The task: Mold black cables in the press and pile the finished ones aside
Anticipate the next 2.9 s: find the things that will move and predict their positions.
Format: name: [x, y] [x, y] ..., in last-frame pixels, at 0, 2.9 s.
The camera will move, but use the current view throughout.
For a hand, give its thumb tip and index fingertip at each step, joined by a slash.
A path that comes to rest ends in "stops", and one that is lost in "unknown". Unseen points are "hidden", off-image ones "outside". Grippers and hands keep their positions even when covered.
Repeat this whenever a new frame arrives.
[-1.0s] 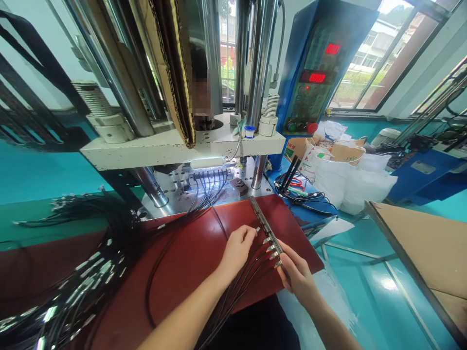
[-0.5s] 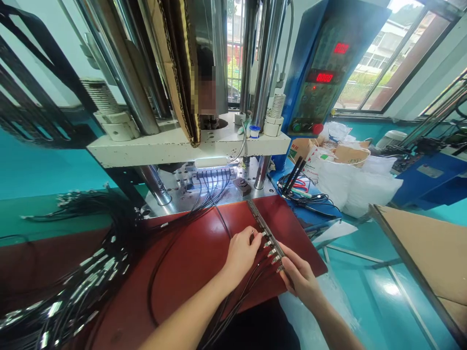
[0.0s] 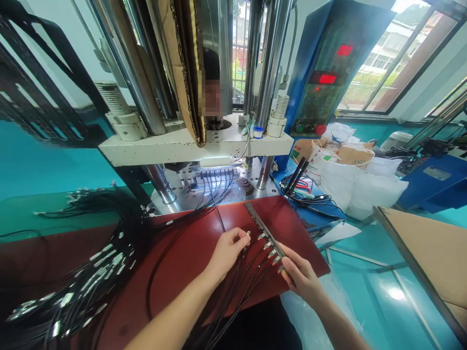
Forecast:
left hand: [253, 236]/[248, 242] [224, 187]/[231, 191]
right hand: [283, 257]/[273, 244] [237, 155]/[233, 158]

